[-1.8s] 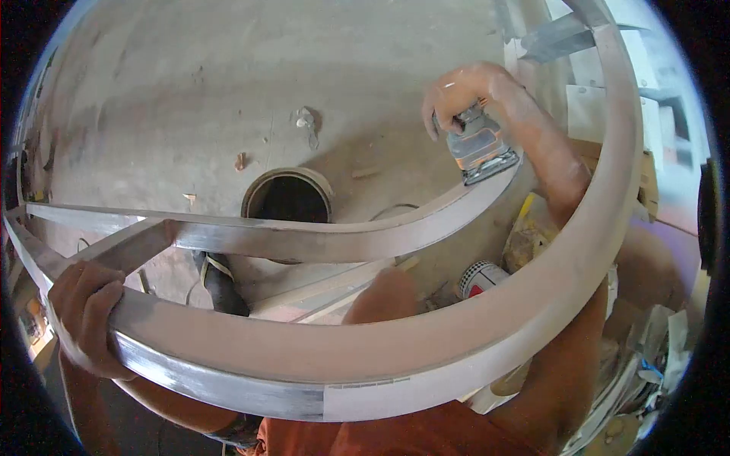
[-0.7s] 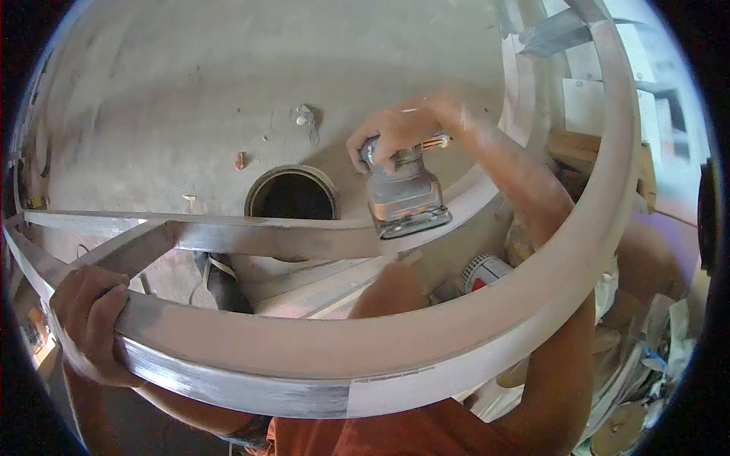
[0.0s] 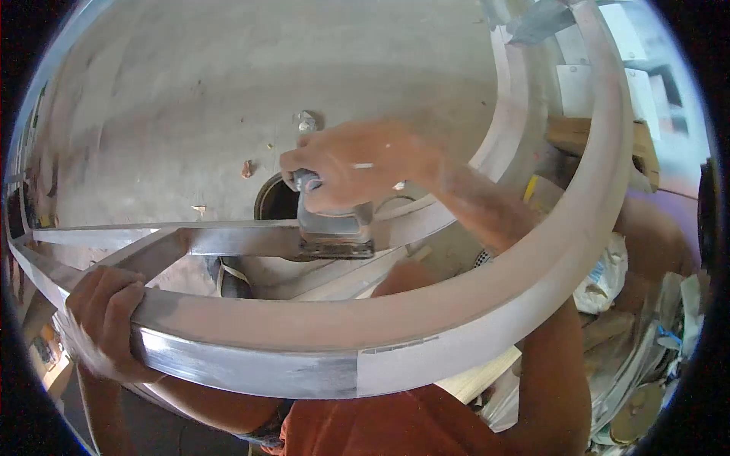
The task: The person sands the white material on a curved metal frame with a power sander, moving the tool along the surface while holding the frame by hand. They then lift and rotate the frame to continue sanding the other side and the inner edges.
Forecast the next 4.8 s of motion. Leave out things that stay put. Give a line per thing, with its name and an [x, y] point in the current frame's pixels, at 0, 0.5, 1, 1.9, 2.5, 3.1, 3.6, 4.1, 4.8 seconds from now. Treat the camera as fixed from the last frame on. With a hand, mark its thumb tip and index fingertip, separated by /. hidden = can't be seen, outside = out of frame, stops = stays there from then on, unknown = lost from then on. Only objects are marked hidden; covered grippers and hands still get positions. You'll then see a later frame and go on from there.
grey and orange power sander: [333, 219] [478, 138] [503, 81] [488, 128] [510, 86] [531, 80] [530, 74] [526, 65] [536, 68]
right hand: [319, 199]/[301, 177] [466, 114]/[454, 98] [494, 55]/[488, 37] [473, 100]/[466, 89] [520, 72]/[514, 43] [534, 83]/[533, 37] [536, 60]/[539, 43] [533, 42]/[533, 35] [544, 44]/[543, 37]

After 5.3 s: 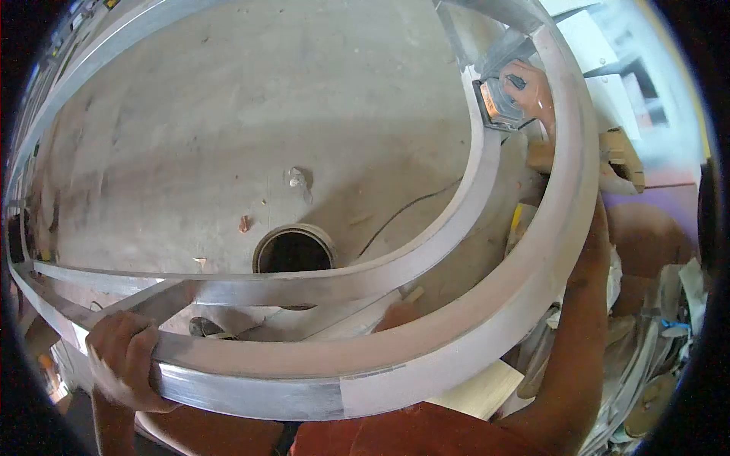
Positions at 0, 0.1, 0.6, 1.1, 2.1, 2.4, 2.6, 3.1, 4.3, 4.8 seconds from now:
grey and orange power sander: [498, 101] [497, 102] [500, 101] [499, 118] [502, 102] [497, 101] [500, 100] [500, 102] [500, 115] [497, 108]
left hand: [175, 371]/[149, 334] [179, 372]/[152, 335] [177, 372]/[151, 332] [190, 368]/[150, 343] [180, 369]/[147, 335] [178, 371]/[149, 335] [178, 375]/[152, 336] [181, 375]/[151, 335] stops
right hand: [503, 80]/[501, 73] [503, 78]/[501, 70] [502, 80]/[500, 72] [504, 97]/[502, 83] [505, 80]/[504, 74] [501, 78]/[501, 71] [503, 76]/[502, 69] [504, 79]/[503, 70] [506, 84]/[506, 81] [496, 76]/[501, 71]

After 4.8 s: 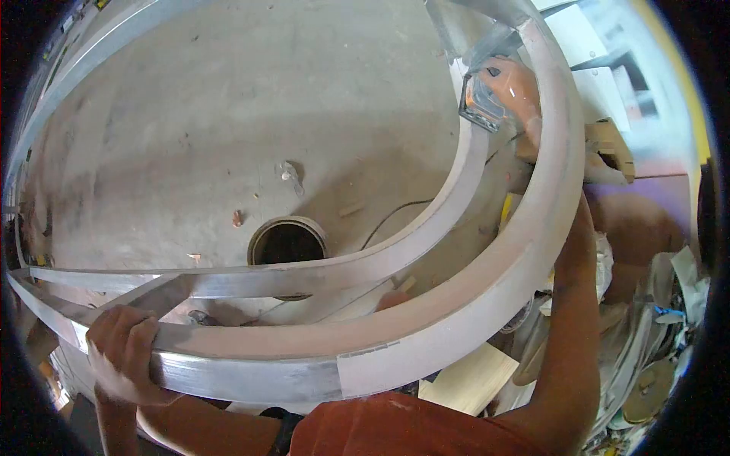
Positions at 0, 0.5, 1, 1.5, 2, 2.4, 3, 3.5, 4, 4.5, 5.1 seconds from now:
grey and orange power sander: [482, 99] [484, 100] [479, 102] [472, 102] [467, 159] [483, 111] [482, 124] [465, 135] [467, 128] [480, 143] [486, 134]
right hand: [482, 68]/[486, 63] [484, 70]/[488, 68] [484, 63]/[492, 67] [472, 67]/[483, 65] [476, 137]/[480, 122] [488, 83]/[492, 75] [487, 96]/[493, 83] [474, 99]/[479, 82] [474, 100]/[479, 90] [490, 128]/[489, 117] [494, 109]/[495, 100]

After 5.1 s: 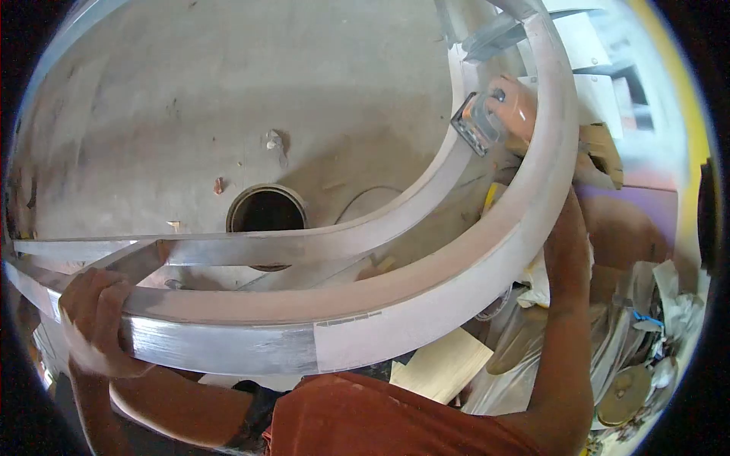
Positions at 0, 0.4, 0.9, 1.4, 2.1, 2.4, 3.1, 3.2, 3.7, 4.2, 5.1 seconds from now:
grey and orange power sander: [479, 120] [480, 106] [478, 101] [479, 95] [473, 92] [472, 143] [475, 93] [470, 103] [460, 148] [476, 96] [460, 130]
right hand: [491, 96]/[492, 88] [489, 82]/[491, 72] [487, 76]/[487, 68] [489, 67]/[491, 59] [483, 68]/[484, 58] [481, 125]/[481, 108] [479, 62]/[485, 55] [480, 72]/[485, 65] [471, 128]/[472, 115] [485, 62]/[490, 60] [474, 97]/[479, 90]

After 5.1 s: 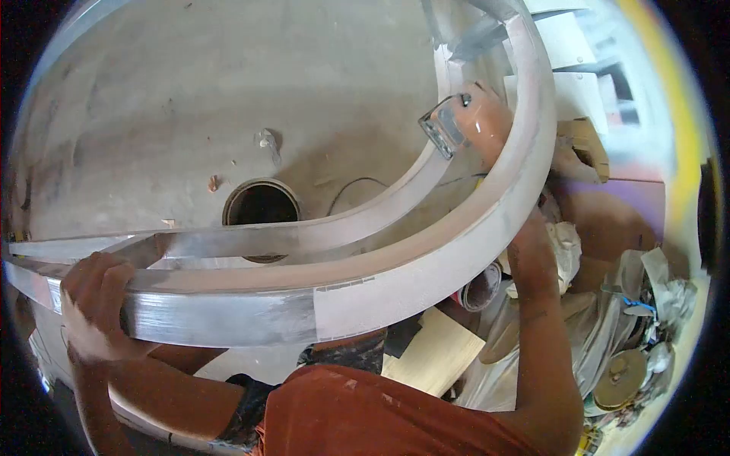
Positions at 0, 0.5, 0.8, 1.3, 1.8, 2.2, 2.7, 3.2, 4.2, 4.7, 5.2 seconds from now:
grey and orange power sander: [445, 125] [455, 85] [442, 120] [461, 103] [464, 80] [468, 77] [473, 79] [460, 75] [450, 73] [469, 76] [454, 74]
left hand: [154, 309]/[124, 271] [146, 312]/[124, 266] [156, 310]/[120, 271] [154, 314]/[122, 275] [154, 312]/[121, 272] [151, 336]/[124, 271] [150, 328]/[125, 271] [149, 321]/[123, 272] [153, 313]/[124, 270] [156, 321]/[125, 272] [158, 319]/[124, 273]
right hand: [457, 94]/[463, 88] [464, 51]/[469, 49] [452, 91]/[455, 85] [468, 80]/[469, 73] [472, 65]/[472, 54] [476, 67]/[477, 59] [480, 68]/[482, 60] [471, 65]/[471, 56] [453, 60]/[449, 47] [479, 70]/[476, 57] [456, 58]/[456, 50]

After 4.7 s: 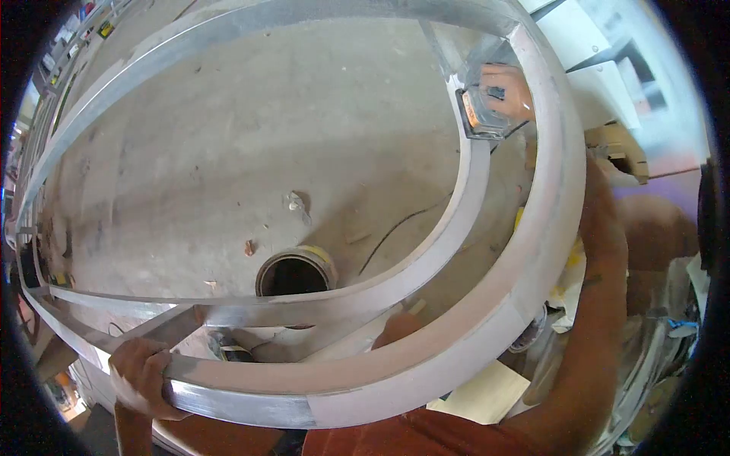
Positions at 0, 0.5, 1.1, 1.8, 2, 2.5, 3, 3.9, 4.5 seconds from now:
grey and orange power sander: [482, 111] [466, 112] [485, 120] [478, 184] [475, 206] [478, 185] [476, 118] [470, 168] [494, 126]
left hand: [194, 388]/[163, 355] [195, 388]/[162, 357] [197, 387]/[163, 357] [199, 390]/[162, 364] [197, 390]/[166, 361] [203, 392]/[160, 371] [201, 391]/[165, 361] stops
right hand: [492, 101]/[486, 87] [464, 93]/[463, 84] [488, 99]/[487, 84] [483, 156]/[508, 137] [483, 207]/[501, 166] [482, 189]/[500, 153] [477, 103]/[503, 81] [476, 159]/[500, 128] [482, 121]/[492, 112]

